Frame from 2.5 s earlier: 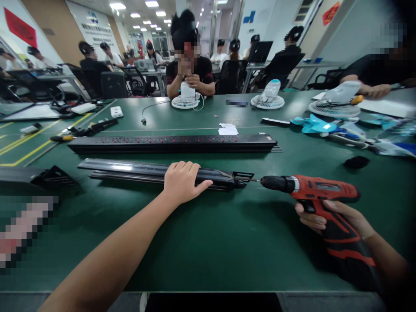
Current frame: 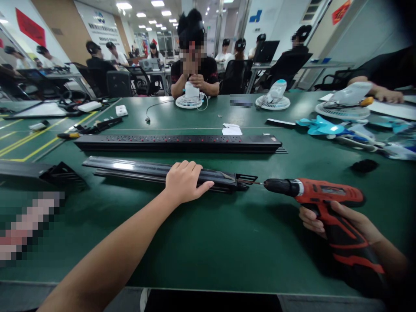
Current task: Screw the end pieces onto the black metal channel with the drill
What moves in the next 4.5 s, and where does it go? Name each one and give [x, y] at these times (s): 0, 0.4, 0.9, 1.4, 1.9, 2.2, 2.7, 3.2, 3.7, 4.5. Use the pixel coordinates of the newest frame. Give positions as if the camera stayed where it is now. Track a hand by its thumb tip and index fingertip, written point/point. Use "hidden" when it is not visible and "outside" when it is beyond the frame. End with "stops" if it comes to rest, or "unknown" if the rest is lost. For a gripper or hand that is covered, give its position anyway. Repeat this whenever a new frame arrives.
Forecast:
right hand: [334, 204]/[315, 214] [332, 203]/[315, 215] [333, 203]/[314, 215] [326, 200]/[309, 208] [321, 195]/[313, 208] [323, 195]/[313, 209] [324, 198]/[311, 207] [325, 200]/[310, 208] [326, 200]/[310, 210] [342, 197]/[305, 201]

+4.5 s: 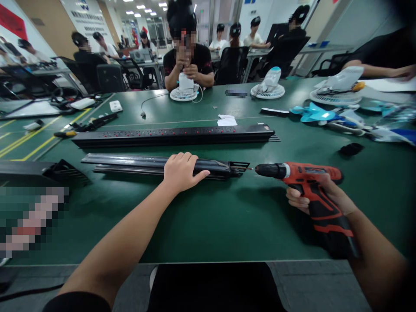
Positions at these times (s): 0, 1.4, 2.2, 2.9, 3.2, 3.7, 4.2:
right hand: [324, 177]/[293, 183] [311, 181]/[298, 190] [314, 183]/[297, 189] [312, 186]/[293, 191] [311, 186]/[289, 189] [312, 186]/[292, 190] [312, 186]/[284, 187]

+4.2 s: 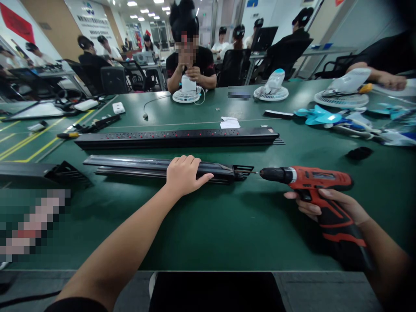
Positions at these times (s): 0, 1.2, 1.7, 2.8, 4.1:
right hand: [320, 191]/[290, 192] [322, 192]/[302, 191] [320, 193]/[305, 199] stops

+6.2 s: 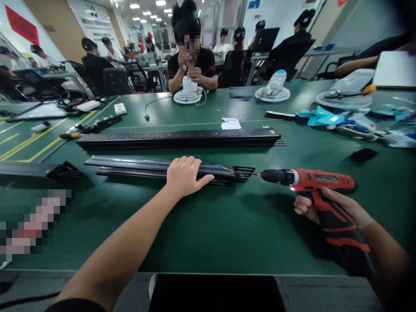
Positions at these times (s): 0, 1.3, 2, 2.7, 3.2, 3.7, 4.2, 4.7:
red and black cordless drill: [320, 198] [321, 199] [317, 197] [297, 191] [294, 189] stops
glossy black metal channel with end piece: [169, 169] [169, 169] [166, 168] [154, 165] stops
left hand: [212, 175]/[199, 165] [212, 175]/[200, 165] [210, 173]/[197, 164] [196, 165]/[186, 162] [195, 164]/[184, 163] [195, 164]/[184, 162] [193, 164]/[187, 161] [195, 167]/[187, 160]
right hand: [321, 189]/[301, 189] [318, 189]/[300, 188] [316, 188]/[297, 189] [292, 180]/[277, 182] [288, 180]/[273, 181] stops

